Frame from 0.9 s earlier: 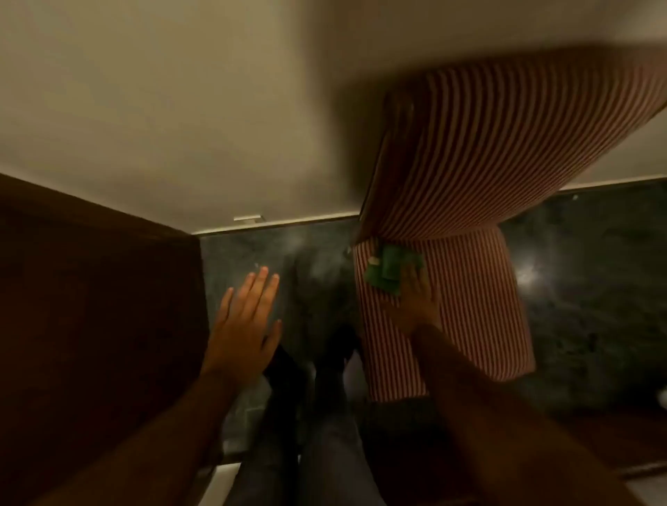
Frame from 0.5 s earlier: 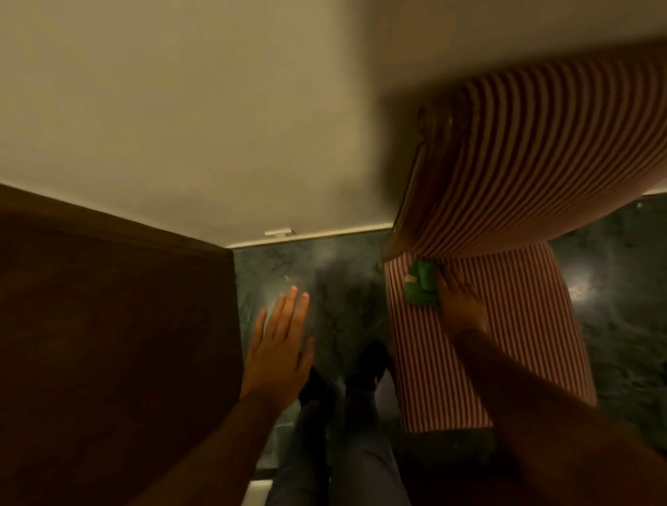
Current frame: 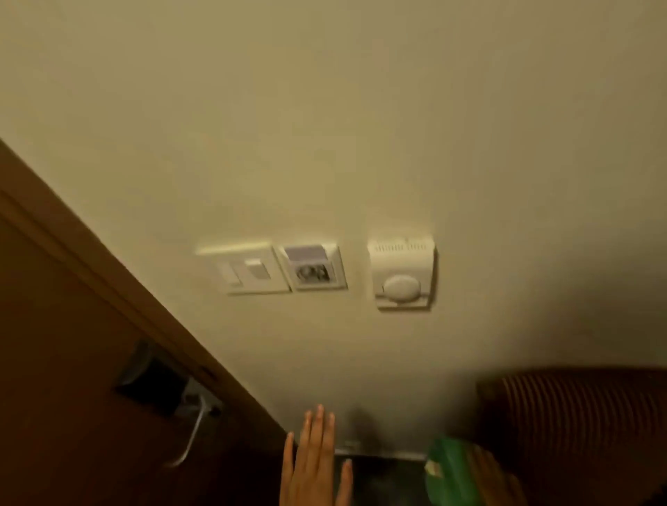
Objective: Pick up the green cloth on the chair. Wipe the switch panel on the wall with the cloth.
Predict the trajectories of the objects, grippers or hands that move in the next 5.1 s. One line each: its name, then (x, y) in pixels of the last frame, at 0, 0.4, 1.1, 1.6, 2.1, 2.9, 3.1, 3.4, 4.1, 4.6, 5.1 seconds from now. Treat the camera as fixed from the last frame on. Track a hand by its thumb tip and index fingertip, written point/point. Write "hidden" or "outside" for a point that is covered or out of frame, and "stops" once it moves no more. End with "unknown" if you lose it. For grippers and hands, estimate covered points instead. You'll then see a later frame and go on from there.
green cloth: (455, 475) (338, 379) (318, 312) (300, 309) (300, 310) (326, 309) (295, 309) (324, 306) (285, 302) (288, 302) (296, 295)
left hand: (349, 454)/(328, 405) (244, 234)/(206, 178) (251, 179)/(220, 124) (250, 179)/(221, 127) (246, 178)/(206, 129) (245, 177)/(197, 128) (241, 178)/(199, 128) (239, 174)/(196, 122) (239, 176)/(199, 127) (239, 176)/(195, 124) (238, 178)/(198, 128)
right hand: (470, 460)/(462, 424) (368, 395)/(347, 348) (325, 325)/(315, 290) (289, 322)/(302, 292) (284, 321)/(300, 291) (314, 313)/(330, 286) (279, 319)/(290, 289) (312, 307)/(330, 280) (265, 310)/(277, 281) (267, 309)/(280, 282) (276, 300)/(285, 274)

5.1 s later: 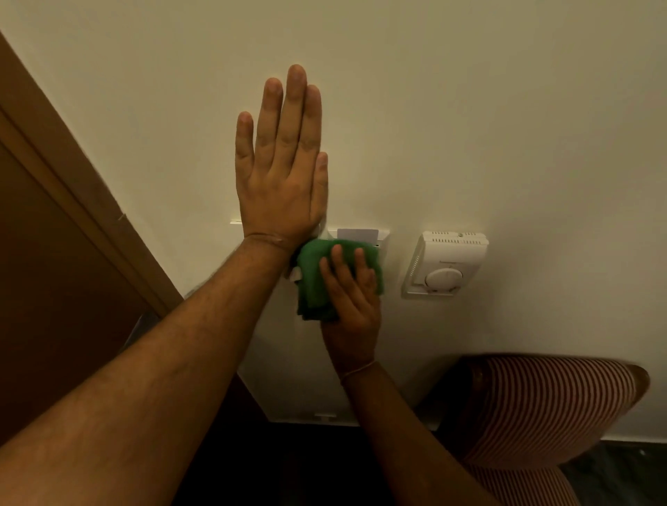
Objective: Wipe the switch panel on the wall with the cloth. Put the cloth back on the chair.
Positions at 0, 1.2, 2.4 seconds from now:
green cloth: (337, 279) (369, 305) (478, 502)
left hand: (312, 151)/(292, 89) (312, 141)/(284, 79) outside/(397, 487)
right hand: (317, 283)/(329, 257) (365, 319)/(364, 289) outside/(480, 484)

